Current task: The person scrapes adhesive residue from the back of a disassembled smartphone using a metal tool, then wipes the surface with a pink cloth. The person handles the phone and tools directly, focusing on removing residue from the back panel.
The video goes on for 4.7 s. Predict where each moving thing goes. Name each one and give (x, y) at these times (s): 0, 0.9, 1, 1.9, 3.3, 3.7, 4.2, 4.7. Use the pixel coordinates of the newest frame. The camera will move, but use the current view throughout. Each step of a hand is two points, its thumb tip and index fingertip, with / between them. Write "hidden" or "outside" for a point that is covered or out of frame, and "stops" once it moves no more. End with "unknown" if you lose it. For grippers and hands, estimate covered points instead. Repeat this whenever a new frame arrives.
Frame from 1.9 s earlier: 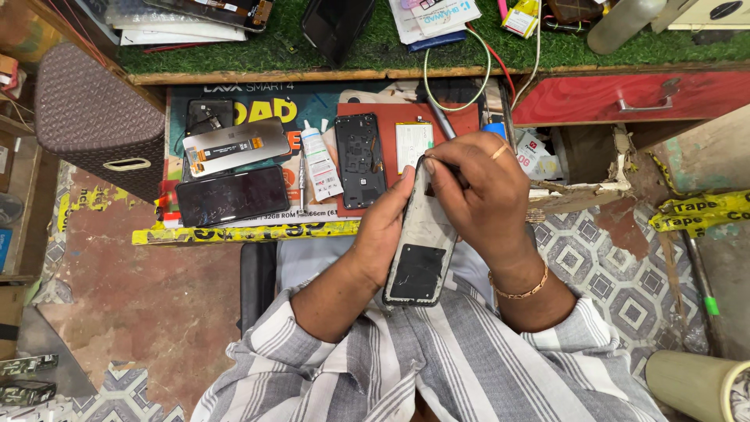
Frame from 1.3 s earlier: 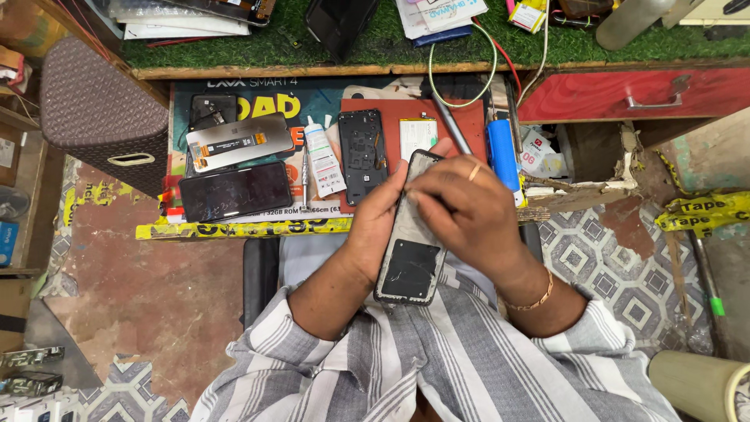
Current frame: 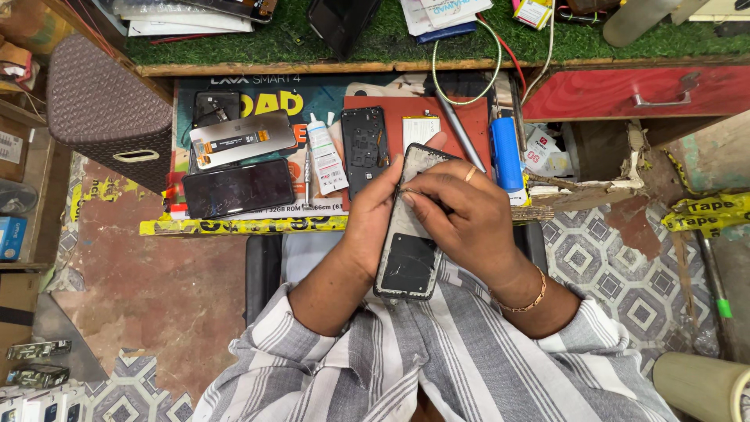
grey smartphone frame with black patch: (417, 223) (414, 212) (411, 212) (412, 208) (411, 207) (423, 222) (411, 202) (430, 222)
small thin metal scraping blade: (402, 191) (387, 224) (383, 231) hidden hidden (419, 145) stops
left hand: (396, 159)/(433, 165) (381, 147)/(425, 126) (376, 147)/(421, 126) (381, 144)/(419, 120) (382, 139)/(425, 117) (398, 156)/(434, 159) (378, 135)/(418, 107) (405, 159)/(445, 162)
right hand: (407, 198)/(413, 185) (394, 229)/(396, 217) (392, 236)/(391, 225) (393, 243)/(392, 231) (386, 269)/(381, 257) (424, 147)/(429, 137) (383, 290)/(378, 277) (426, 150)/(434, 139)

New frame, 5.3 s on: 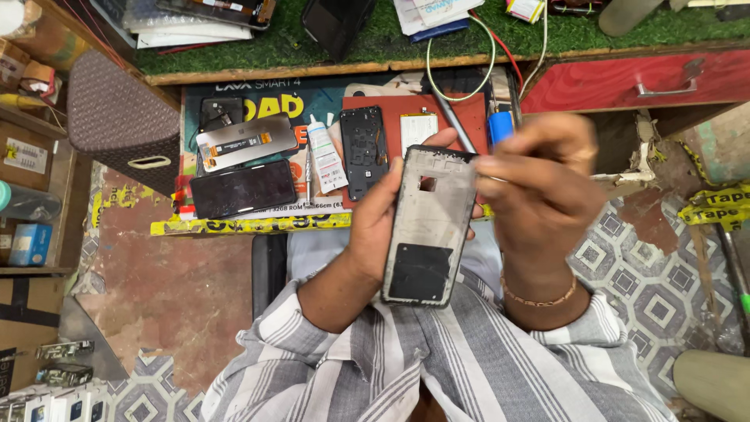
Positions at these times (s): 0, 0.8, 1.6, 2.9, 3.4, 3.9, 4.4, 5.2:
grey smartphone frame with black patch: (430, 227) (429, 223) (427, 223) (415, 199) (431, 223) (438, 223) (426, 211) (424, 206)
small thin metal scraping blade: (490, 177) (425, 156) (421, 157) hidden hidden (447, 153) hidden hidden
left hand: (391, 157)/(450, 138) (394, 166)/(440, 156) (398, 169)/(434, 165) (385, 134)/(431, 119) (422, 157)/(469, 151) (424, 156)/(470, 175) (408, 143)/(450, 127) (401, 141)/(442, 126)
right hand: (477, 178)/(487, 167) (432, 163)/(435, 149) (427, 162)/(438, 162) (390, 289)/(386, 278) (425, 215)/(425, 210) (453, 156)/(462, 148) (403, 242)/(405, 232) (410, 194)/(418, 193)

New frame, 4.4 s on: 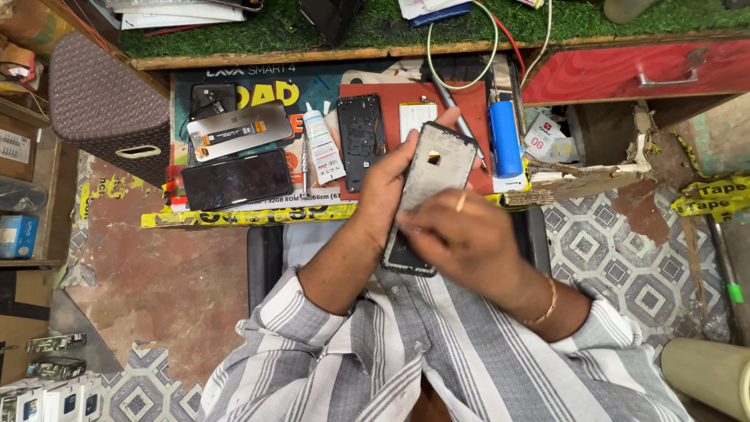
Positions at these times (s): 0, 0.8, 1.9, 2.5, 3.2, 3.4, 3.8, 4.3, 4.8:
grey smartphone frame with black patch: (429, 199) (426, 194) (426, 206) (414, 210) (416, 207) (413, 205) (415, 205) (415, 204) (410, 200)
left hand: (412, 129)/(456, 113) (404, 127)/(447, 112) (416, 139)/(461, 123) (413, 139)/(462, 135) (414, 137)/(458, 151) (415, 138)/(459, 133) (415, 137)/(462, 137) (412, 134)/(457, 127) (406, 135)/(450, 125)
right hand: (406, 231)/(408, 221) (413, 181)/(422, 180) (447, 159)/(451, 146) (442, 162)/(445, 155) (444, 153)/(447, 141) (421, 187)/(420, 174) (429, 167)/(429, 166) (420, 186)/(417, 182) (411, 191)/(409, 192)

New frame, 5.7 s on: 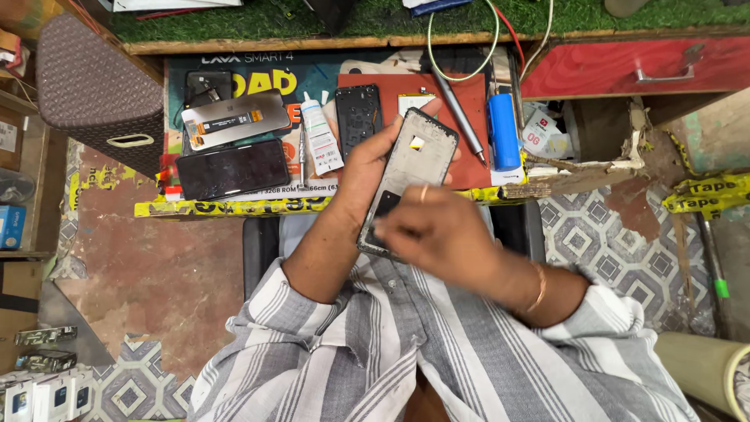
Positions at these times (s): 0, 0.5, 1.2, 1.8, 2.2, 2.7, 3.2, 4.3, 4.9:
grey smartphone frame with black patch: (408, 185) (408, 179) (436, 200) (425, 173) (425, 213) (417, 221) (412, 207) (410, 193) (448, 128)
small thin metal scraping blade: hidden hidden (547, 104) (487, 166) hidden hidden hidden hidden (600, 105)
left hand: (395, 121)/(437, 107) (394, 112)/(435, 100) (389, 99)/(458, 98) (389, 96)/(445, 91) (418, 152)/(445, 153) (382, 176)/(428, 194) (340, 177)/(392, 168) (343, 161)/(393, 157) (353, 103)/(422, 86)
right hand: (383, 230)/(385, 224) (385, 232)/(384, 223) (555, 106)/(547, 107) (488, 171)/(484, 161) (403, 211)/(420, 157) (451, 180)/(452, 182) (457, 171)/(454, 177) (466, 160)/(454, 170) (579, 90)/(590, 89)

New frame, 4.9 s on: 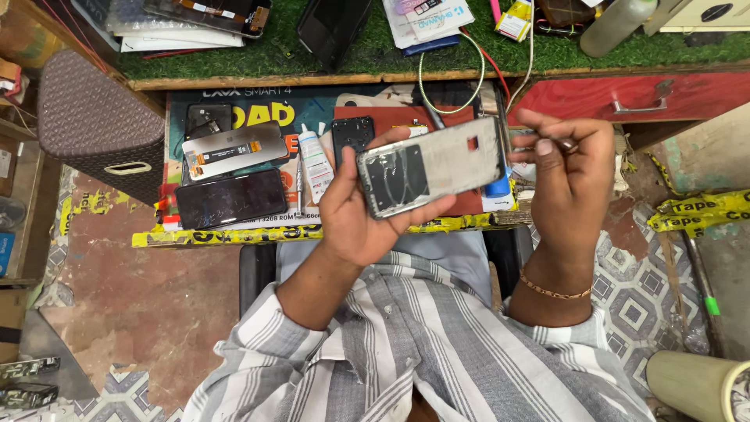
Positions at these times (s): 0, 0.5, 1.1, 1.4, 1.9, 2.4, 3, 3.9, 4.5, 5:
grey smartphone frame with black patch: (430, 166) (442, 140) (441, 141) (440, 150) (445, 171) (447, 183) (450, 191) (448, 196) stops
small thin metal scraping blade: (562, 143) (395, 167) (391, 171) (389, 181) (402, 188) (405, 199) (407, 199) (405, 205) (406, 208) (400, 199)
left hand: (344, 146)/(405, 130) (357, 165)/(407, 131) (362, 171)/(409, 140) (361, 177)/(408, 157) (373, 175)/(426, 145) (377, 177)/(428, 152) (378, 176)/(431, 171) (378, 179)/(427, 173) stops
right hand: (543, 131)/(553, 130) (397, 174)/(406, 160) (396, 173)/(404, 164) (393, 184)/(398, 176) (402, 194)/(403, 184) (407, 202)/(404, 192) (407, 205)/(409, 194) (407, 211)/(407, 201) (405, 216)/(405, 204) (403, 205)/(403, 193)

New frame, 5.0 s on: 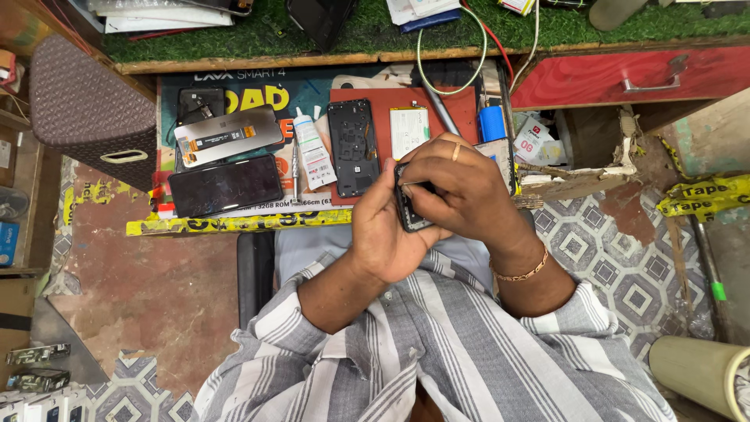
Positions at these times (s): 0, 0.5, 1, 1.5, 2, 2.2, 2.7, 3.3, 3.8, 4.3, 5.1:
small thin metal scraping blade: (405, 184) (410, 196) (407, 184) (404, 189) (411, 195) (408, 186) (409, 203) (407, 210) (410, 197) (412, 183) (410, 192)
left hand: (383, 164)/(433, 159) (386, 161)/(442, 159) (384, 163)/(437, 159) (384, 162)/(438, 158) (387, 161)/(441, 163) (386, 163)/(437, 160) (385, 158)/(438, 145) (388, 156)/(442, 148) (384, 154)/(439, 146) (387, 160)/(440, 159) (389, 162)/(440, 165)
right hand: (409, 190)/(409, 177) (411, 203)/(413, 190) (409, 190)/(412, 177) (408, 194)/(410, 181) (408, 201)/(412, 187) (409, 191)/(412, 179) (406, 209)/(407, 198) (407, 211)/(408, 200) (406, 220)/(403, 212) (417, 185)/(416, 174) (409, 197)/(412, 185)

